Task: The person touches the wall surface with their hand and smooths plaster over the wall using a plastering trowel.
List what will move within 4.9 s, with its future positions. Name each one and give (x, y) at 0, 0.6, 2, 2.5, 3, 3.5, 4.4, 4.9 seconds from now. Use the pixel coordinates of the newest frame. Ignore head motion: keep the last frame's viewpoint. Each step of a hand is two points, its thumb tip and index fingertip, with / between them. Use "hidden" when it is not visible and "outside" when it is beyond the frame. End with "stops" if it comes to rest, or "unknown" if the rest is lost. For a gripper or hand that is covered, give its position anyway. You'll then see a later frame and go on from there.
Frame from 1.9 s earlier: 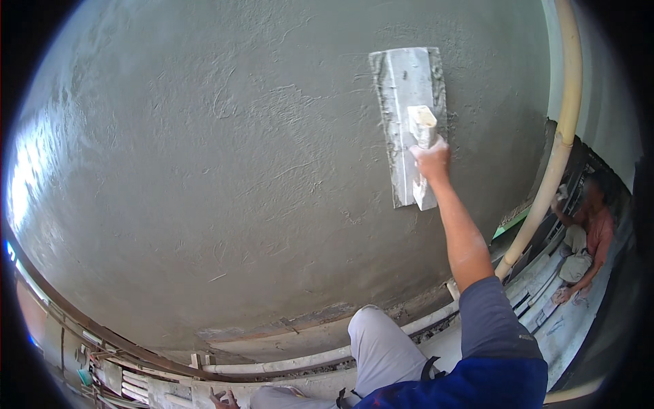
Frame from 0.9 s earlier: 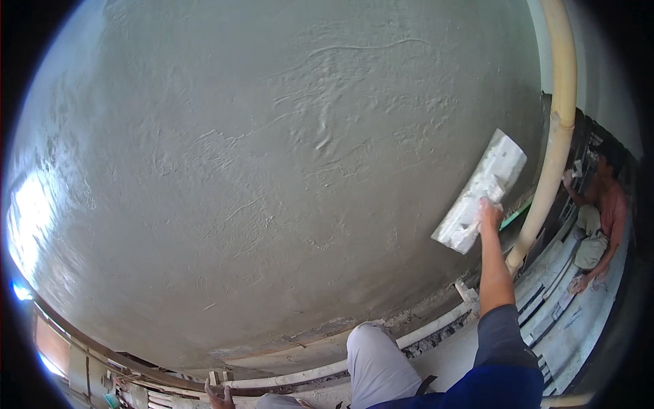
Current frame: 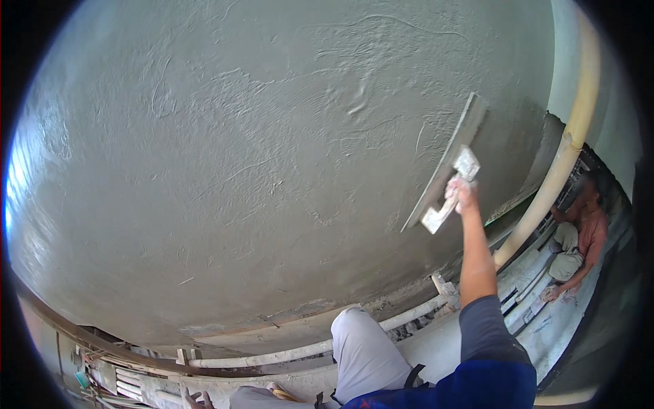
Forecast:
rectangular plastering trowel: (448, 166) (337, 163) (206, 94) (259, 186) (241, 64) (154, 207) (294, 253) (357, 183)
left hand: (205, 394)/(185, 388) (243, 347)/(223, 335) (245, 343)/(222, 333) (249, 341)/(226, 331) (245, 344)/(222, 333) stops
right hand: (450, 182)/(451, 182) (343, 196)/(344, 192) (243, 93)/(235, 66) (291, 186)/(283, 165) (258, 69)/(263, 65) (169, 218)/(171, 200) (308, 266)/(300, 255) (365, 209)/(366, 196)

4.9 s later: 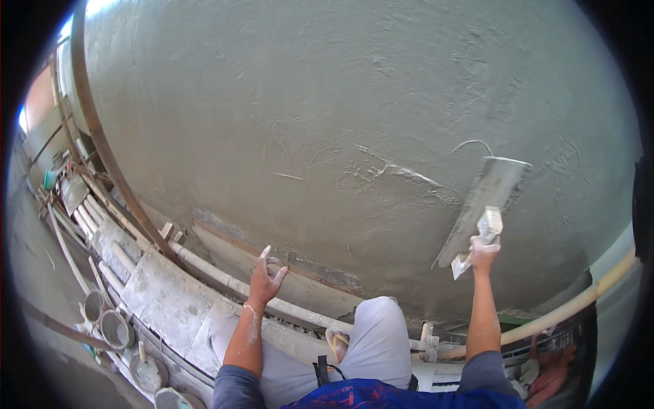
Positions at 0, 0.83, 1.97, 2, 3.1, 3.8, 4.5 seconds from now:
rectangular plastering trowel: (482, 216) (247, 145) (519, 273) (521, 278) (520, 332) (525, 321) (518, 252)
left hand: (286, 269)/(269, 246) (244, 259)/(224, 246) (328, 253)/(310, 222) (338, 249)/(321, 215) (354, 217)/(348, 183) (259, 228)/(240, 203) (189, 288)/(169, 268)
right hand: (474, 236)/(480, 229) (244, 170)/(255, 162) (513, 275)/(515, 266) (514, 280)/(516, 272) (509, 329)/(510, 325) (515, 328)/(522, 319) (515, 268)/(521, 271)

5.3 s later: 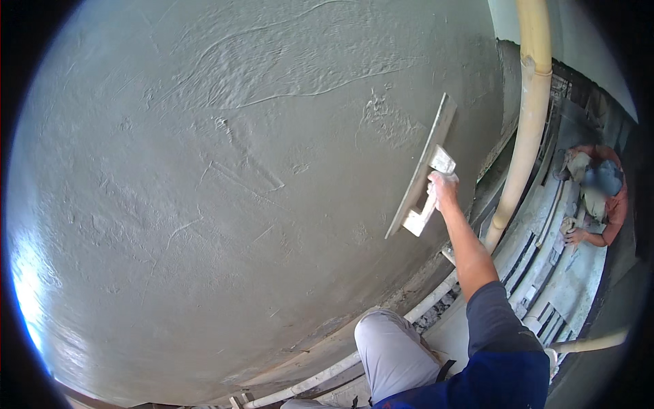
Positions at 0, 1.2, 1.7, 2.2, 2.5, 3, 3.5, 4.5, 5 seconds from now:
rectangular plastering trowel: (425, 169) (440, 67) (393, 31) (245, 104) (176, 199) (146, 332) (244, 263) (244, 184) (226, 159)
right hand: (431, 174)/(433, 175) (451, 67)/(453, 68) (401, 24)/(403, 26) (274, 106)/(282, 84) (198, 208)/(208, 179) (170, 329)/(168, 308) (288, 265)/(280, 251) (273, 256)/(276, 235) (256, 200)/(264, 172)

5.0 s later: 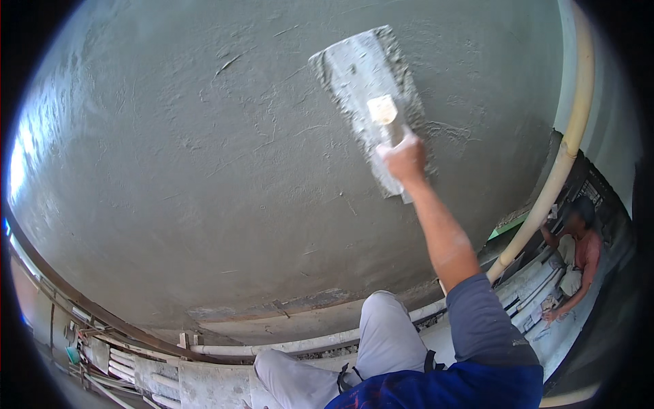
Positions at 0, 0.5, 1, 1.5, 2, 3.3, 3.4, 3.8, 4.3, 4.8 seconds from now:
rectangular plastering trowel: (376, 110) (436, 101) (480, 109) (495, 104) (388, 61) (462, 33) (477, 33) (510, 88) (478, 192) (457, 154)
left hand: (268, 407)/(243, 402) (267, 398)/(242, 391) (258, 398)/(232, 388) (256, 408)/(230, 400) (270, 399)/(246, 392) (266, 395)/(244, 389) (263, 394)/(244, 389) (257, 401)/(236, 394) (251, 401)/(225, 393) (252, 405)/(227, 395)
right hand: (382, 145)/(394, 132) (441, 116)/(447, 110) (487, 121)/(490, 117) (503, 112)/(504, 114) (412, 83)/(413, 76) (477, 36)/(488, 37) (485, 36)/(494, 39) (518, 84)/(517, 89) (485, 190)/(488, 195) (463, 167)/(463, 166)

